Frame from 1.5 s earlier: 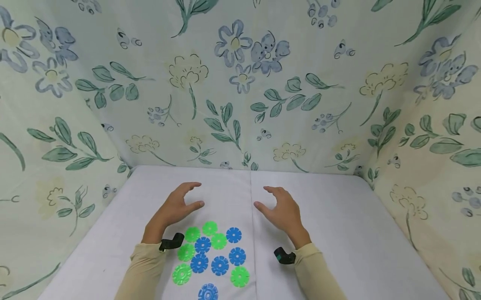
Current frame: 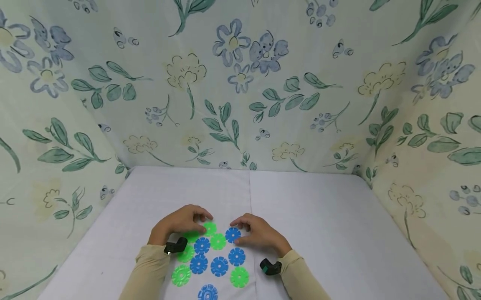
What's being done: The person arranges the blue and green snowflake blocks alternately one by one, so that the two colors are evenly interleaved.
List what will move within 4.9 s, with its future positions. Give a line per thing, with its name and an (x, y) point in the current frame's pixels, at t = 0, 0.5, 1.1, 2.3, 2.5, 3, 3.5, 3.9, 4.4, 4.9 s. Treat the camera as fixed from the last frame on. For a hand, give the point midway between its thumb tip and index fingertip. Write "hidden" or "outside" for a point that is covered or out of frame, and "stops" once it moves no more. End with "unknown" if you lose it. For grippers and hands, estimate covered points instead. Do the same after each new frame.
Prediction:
green snowflake block: (210, 228) (209, 229) (209, 228) (211, 230) (210, 229) (210, 225) (204, 206) (198, 193) (190, 184) (195, 191)
blue snowflake block: (233, 235) (233, 235) (233, 236) (235, 236) (235, 236) (236, 232) (235, 218) (227, 201) (216, 193) (210, 197)
left hand: (212, 227) (212, 231) (213, 230) (214, 232) (214, 232) (213, 227) (207, 206) (200, 193) (193, 185) (197, 190)
right hand: (236, 235) (236, 236) (236, 238) (236, 239) (236, 238) (238, 234) (238, 221) (229, 204) (218, 195) (214, 198)

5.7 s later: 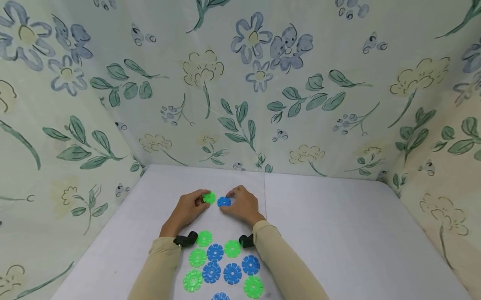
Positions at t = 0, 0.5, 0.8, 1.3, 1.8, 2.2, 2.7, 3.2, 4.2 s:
right hand: (228, 204) (227, 203) (227, 203) (227, 203) (227, 203) (227, 203) (235, 208) (240, 222) (236, 247)

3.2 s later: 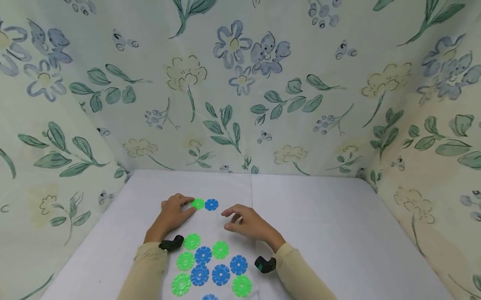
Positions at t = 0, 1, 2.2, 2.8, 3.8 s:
right hand: (227, 223) (223, 247) (223, 252) (223, 252) (224, 245)

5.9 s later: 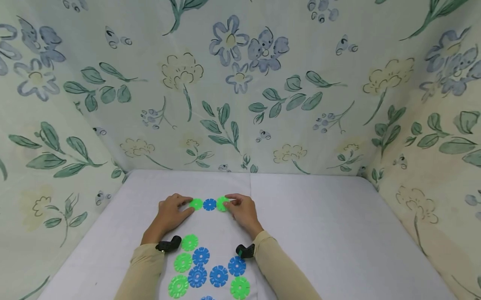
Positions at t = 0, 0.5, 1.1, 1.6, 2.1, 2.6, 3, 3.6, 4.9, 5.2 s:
right hand: (228, 201) (229, 202) (230, 203) (229, 204) (230, 202) (230, 206) (234, 207) (240, 218) (239, 254) (240, 260)

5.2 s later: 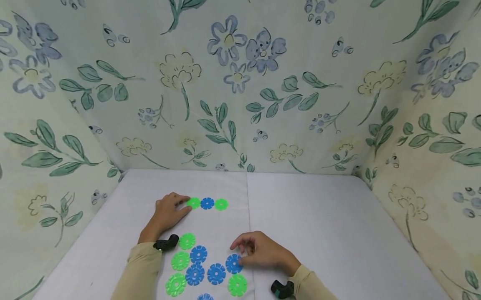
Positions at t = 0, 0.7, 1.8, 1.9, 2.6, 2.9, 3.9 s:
blue snowflake block: (234, 264) (233, 265) (233, 266) (233, 265) (234, 266) (234, 263) (239, 240)
right hand: (238, 257) (237, 264) (236, 268) (237, 268) (237, 267) (238, 265) (243, 244)

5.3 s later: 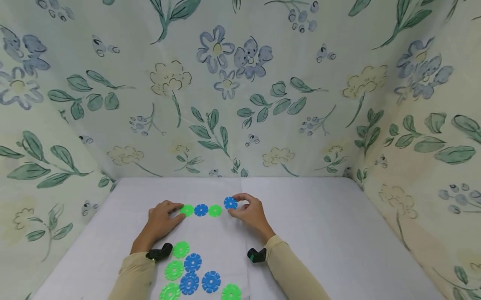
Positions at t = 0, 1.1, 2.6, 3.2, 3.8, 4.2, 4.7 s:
right hand: (234, 205) (233, 210) (233, 212) (233, 210) (234, 219) (238, 225) (241, 252)

